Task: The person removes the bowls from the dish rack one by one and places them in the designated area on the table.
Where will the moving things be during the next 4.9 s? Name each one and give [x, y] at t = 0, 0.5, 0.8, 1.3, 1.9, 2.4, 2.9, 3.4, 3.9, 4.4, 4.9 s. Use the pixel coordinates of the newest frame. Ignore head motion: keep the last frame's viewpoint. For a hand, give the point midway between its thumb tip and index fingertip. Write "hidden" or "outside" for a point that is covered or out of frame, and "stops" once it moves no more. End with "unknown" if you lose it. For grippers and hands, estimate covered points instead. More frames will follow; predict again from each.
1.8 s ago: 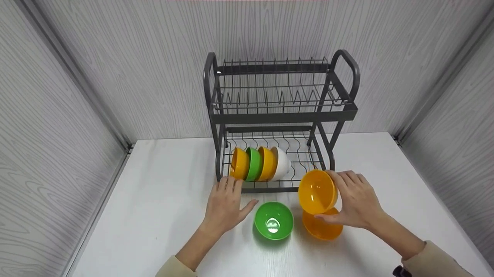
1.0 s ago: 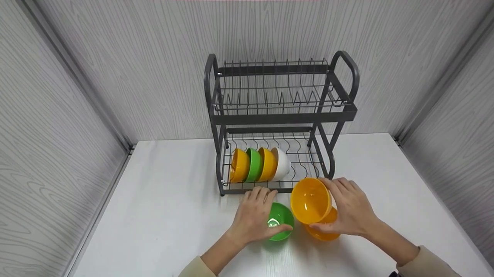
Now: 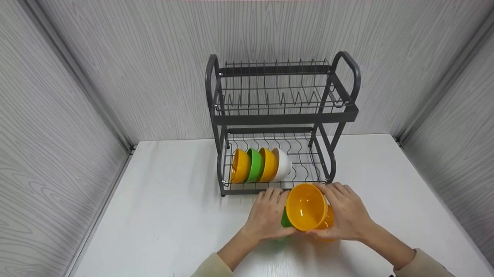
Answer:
orange bowl: [307, 207] [308, 207] [311, 209] [313, 210] [318, 214] [324, 215] [326, 217] stops
left hand: [292, 206] [294, 207] [295, 207] [297, 208] [302, 210] [307, 211] [309, 213] stops
right hand: [306, 203] [308, 203] [311, 204] [313, 206] [315, 210] [321, 211] [322, 212] stops

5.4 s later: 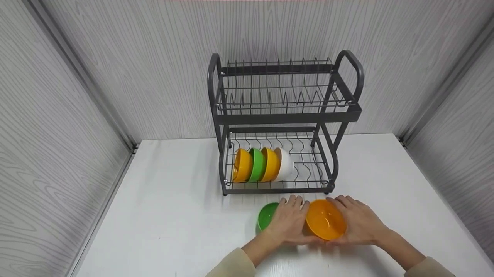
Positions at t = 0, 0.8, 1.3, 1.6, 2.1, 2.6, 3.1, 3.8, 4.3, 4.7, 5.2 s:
left hand: [312, 216] [307, 213] [292, 209] [278, 204] [260, 199] [244, 188] [240, 186] stops
right hand: [322, 216] [322, 214] [317, 208] [312, 204] [304, 196] [298, 186] [292, 180] [284, 171] [281, 164] [279, 162] [276, 160]

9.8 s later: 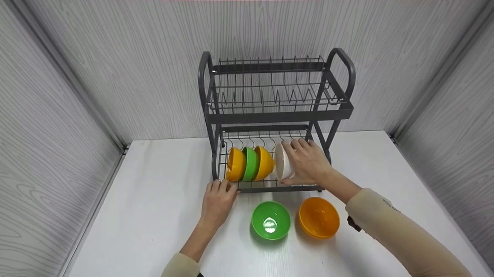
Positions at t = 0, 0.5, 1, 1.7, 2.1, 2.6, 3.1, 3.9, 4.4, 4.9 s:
white bowl: [283, 162] [286, 164] [290, 166] [294, 170] [293, 175] [292, 182] [290, 186] [284, 192] [280, 194] [276, 196]
left hand: [233, 185] [233, 186] [233, 186] [233, 185] [233, 186] [233, 185] [234, 186] [250, 198] [262, 209] [264, 212]
right hand: [278, 158] [281, 161] [287, 163] [290, 167] [291, 172] [291, 179] [288, 183] [282, 188] [278, 191] [274, 194]

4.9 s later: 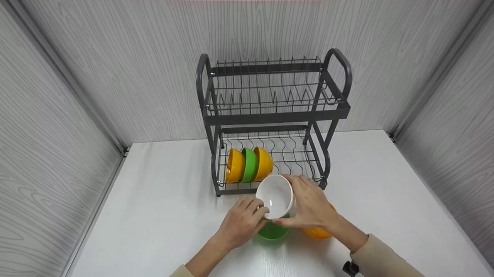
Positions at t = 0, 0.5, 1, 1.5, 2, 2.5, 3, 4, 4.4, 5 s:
white bowl: [276, 196] [274, 197] [272, 197] [264, 199] [250, 199] [240, 203] [234, 208] [230, 217] stops
left hand: [264, 212] [261, 212] [259, 214] [253, 214] [240, 216] [230, 219] [226, 224] [222, 233] stops
right hand: [274, 194] [273, 194] [271, 193] [278, 192] [291, 184] [296, 184] stops

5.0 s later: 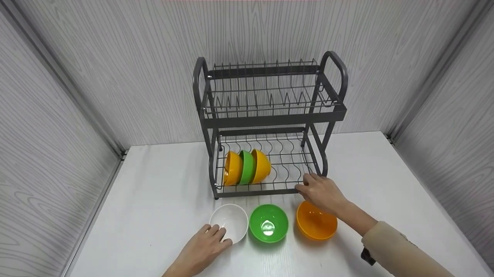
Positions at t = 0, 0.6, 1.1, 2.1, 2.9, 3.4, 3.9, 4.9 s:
left hand: [221, 238] [217, 238] [220, 239] [214, 217] [209, 186] [206, 175] stops
right hand: [296, 186] [296, 187] [295, 187] [295, 186] [295, 187] [295, 187] [295, 187] [279, 172]

